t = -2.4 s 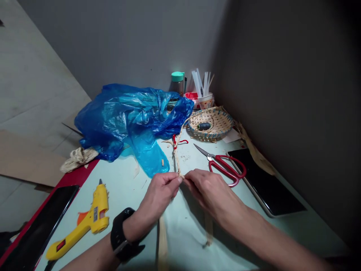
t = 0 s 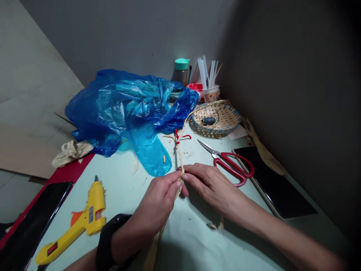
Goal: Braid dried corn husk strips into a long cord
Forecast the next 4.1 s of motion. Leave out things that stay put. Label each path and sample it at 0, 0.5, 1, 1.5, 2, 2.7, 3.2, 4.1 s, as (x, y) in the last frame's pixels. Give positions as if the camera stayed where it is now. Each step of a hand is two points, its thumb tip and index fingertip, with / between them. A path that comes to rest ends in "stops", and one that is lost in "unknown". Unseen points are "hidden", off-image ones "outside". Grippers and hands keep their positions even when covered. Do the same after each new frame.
left hand: (182, 179)/(188, 194) (182, 187)/(183, 197) (185, 197)/(189, 196) (183, 175)/(185, 177) (190, 178)/(186, 174) (187, 180)/(188, 186) (187, 179)/(189, 184) (185, 180)/(189, 180)
right hand: (184, 174)/(187, 191) (187, 177)/(190, 193) (185, 178)/(183, 189) (188, 177)/(184, 187) (189, 181)/(185, 191) (196, 179)/(195, 188) (194, 182)/(198, 195) (198, 204)/(188, 196)

